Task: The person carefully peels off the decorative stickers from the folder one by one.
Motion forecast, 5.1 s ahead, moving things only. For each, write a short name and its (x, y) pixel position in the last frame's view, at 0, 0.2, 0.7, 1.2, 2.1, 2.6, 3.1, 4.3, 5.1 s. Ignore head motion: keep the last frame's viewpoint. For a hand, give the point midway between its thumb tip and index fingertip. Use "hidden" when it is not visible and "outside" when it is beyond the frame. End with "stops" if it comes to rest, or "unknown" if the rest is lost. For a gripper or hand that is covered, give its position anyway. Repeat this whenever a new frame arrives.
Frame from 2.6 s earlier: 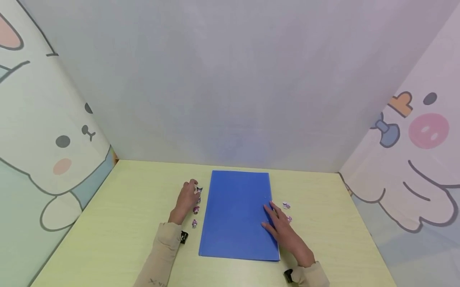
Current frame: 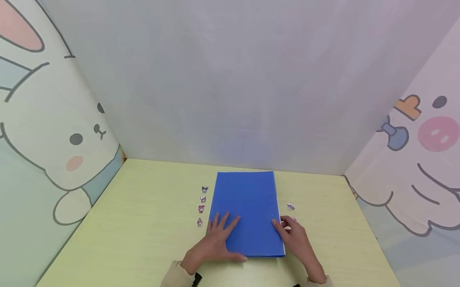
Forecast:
blue folder: (246, 213) (247, 212) (247, 209) (247, 208) (252, 198) (241, 196) (231, 202) (238, 218) (245, 221)
left hand: (241, 240) (244, 243) (254, 240) (254, 238) (244, 226) (231, 227) (219, 221) (200, 218) (216, 242)
right hand: (276, 224) (277, 220) (276, 212) (273, 210) (261, 207) (247, 215) (250, 216) (274, 221) (279, 221)

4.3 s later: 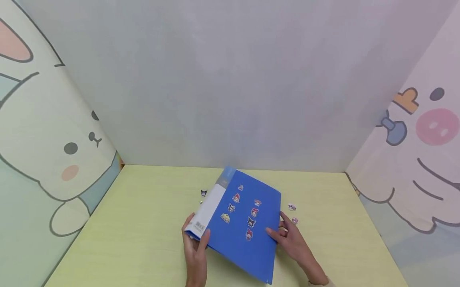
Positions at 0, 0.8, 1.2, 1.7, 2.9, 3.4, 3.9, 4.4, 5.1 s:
blue folder: (238, 221) (246, 224) (248, 222) stops
left hand: (199, 223) (216, 247) (221, 253) (221, 253) (227, 247) stops
right hand: (275, 223) (280, 222) (277, 224) (273, 227) (263, 236) (257, 238) stops

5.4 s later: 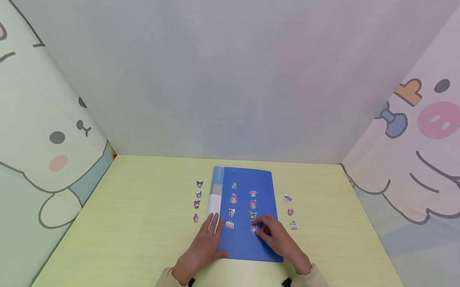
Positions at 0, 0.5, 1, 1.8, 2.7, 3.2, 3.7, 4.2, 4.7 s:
pink bunny character sticker: (254, 229) (254, 229) (254, 229) (254, 230) (258, 229) (267, 225) (280, 223) (291, 223) (299, 224)
right hand: (254, 232) (254, 232) (255, 229) (255, 232) (260, 230) (269, 225) (280, 223) (294, 222) (301, 224)

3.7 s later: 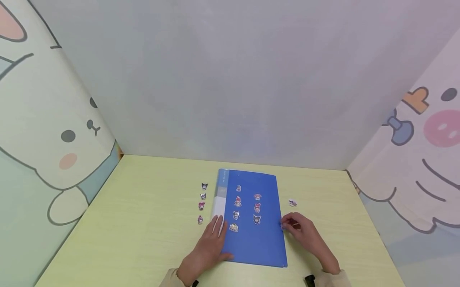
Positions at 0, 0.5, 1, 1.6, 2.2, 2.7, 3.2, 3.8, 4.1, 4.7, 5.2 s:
pink bunny character sticker: (284, 227) (296, 227) (304, 229) (305, 228) hidden hidden (305, 229) stops
right hand: (285, 228) (299, 227) (305, 229) (306, 229) (290, 223) (275, 223) (263, 222) stops

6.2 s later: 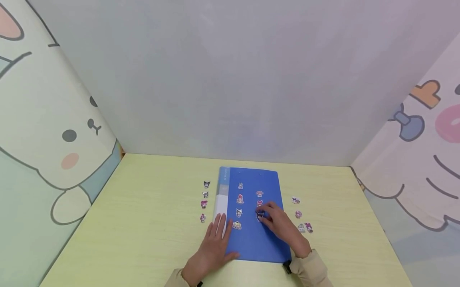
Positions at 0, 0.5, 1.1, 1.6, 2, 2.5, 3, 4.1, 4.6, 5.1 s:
dark-eared Kuromi sticker: (260, 215) (260, 215) (261, 217) (261, 217) (267, 213) (276, 213) (290, 212) (308, 215) (308, 214) hidden
right hand: (259, 219) (260, 220) (261, 218) (263, 219) (267, 216) (277, 214) (293, 213) (309, 216) (311, 217) (302, 212)

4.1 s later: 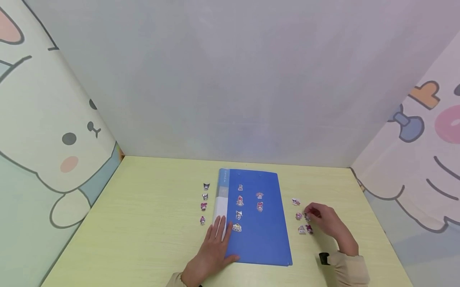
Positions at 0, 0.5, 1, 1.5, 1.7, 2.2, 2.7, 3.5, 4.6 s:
right hand: (309, 218) (311, 218) (302, 214) (287, 208) (281, 209) (271, 211) (265, 211) stops

